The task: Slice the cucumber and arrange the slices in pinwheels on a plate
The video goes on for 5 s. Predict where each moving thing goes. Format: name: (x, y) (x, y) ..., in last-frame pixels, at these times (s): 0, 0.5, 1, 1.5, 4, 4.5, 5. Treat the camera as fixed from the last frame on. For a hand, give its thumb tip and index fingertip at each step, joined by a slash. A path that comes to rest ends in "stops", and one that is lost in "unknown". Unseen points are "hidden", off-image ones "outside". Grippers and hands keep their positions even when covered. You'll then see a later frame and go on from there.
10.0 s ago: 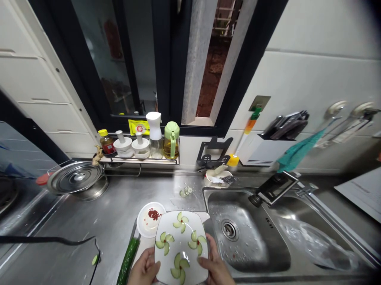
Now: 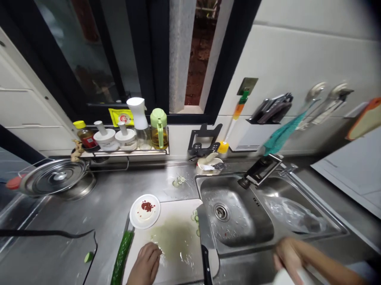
white square plate: (292, 279) (186, 196) (179, 187) stops
long green cucumber: (121, 258) (121, 258) (121, 258) (121, 258) (125, 253) (172, 253) (176, 249)
black-handled kitchen knife: (204, 241) (204, 241) (204, 241) (204, 241) hidden (186, 246) (184, 242)
thin cucumber slice: hidden (178, 198) (171, 186) (171, 186) (196, 200) stops
left hand: (157, 259)/(163, 253) (156, 254)/(163, 250) (157, 253)/(162, 250) (156, 252)/(161, 250) (127, 250)/(124, 239) (171, 257)/(173, 241) (176, 252)/(178, 242)
right hand: (249, 210)/(247, 214) (195, 193)/(192, 187) (184, 187)/(186, 182) (186, 187)/(188, 186) unknown

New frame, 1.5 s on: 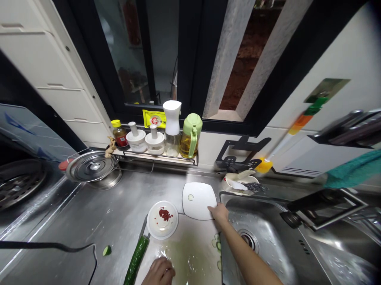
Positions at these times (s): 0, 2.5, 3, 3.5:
long green cucumber: (136, 260) (137, 259) (185, 280) (190, 276)
black-handled kitchen knife: (226, 264) hidden (202, 280) (199, 273)
thin cucumber slice: (190, 197) (219, 224) stops
left hand: (168, 273)/(174, 272) (140, 260)/(138, 246) outside/(189, 269) (191, 284)/(194, 271)

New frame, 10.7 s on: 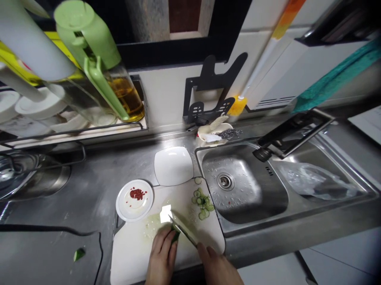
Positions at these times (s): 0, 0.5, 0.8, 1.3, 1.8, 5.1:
long green cucumber: (174, 236) (174, 237) (174, 239) (177, 241) (180, 243) (172, 237)
black-handled kitchen knife: (186, 234) (189, 238) (191, 230) (195, 234) (203, 235) hidden
round cucumber slice: hidden (188, 233) (186, 221) (186, 211) (182, 206) (182, 206)
round cucumber slice: hidden (195, 243) (193, 232) (193, 218) (190, 213) (190, 213)
left hand: (173, 242)/(175, 231) (173, 241)/(175, 231) (174, 243)/(174, 230) (190, 219)/(187, 218) (185, 237)/(182, 232) (172, 242)/(174, 233)
right hand: (217, 264)/(197, 247) (223, 269)/(200, 245) (222, 256)/(200, 231) (219, 250)/(201, 229) (235, 271)/(210, 241) unknown

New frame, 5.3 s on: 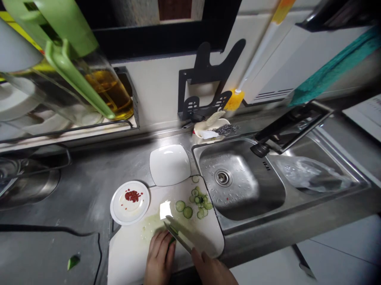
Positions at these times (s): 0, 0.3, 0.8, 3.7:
black-handled kitchen knife: (180, 238) (178, 235) (174, 228) (176, 227)
right hand: (207, 265)/(192, 253) (204, 262)/(190, 250) (196, 252)/(184, 245) (201, 249)/(187, 235)

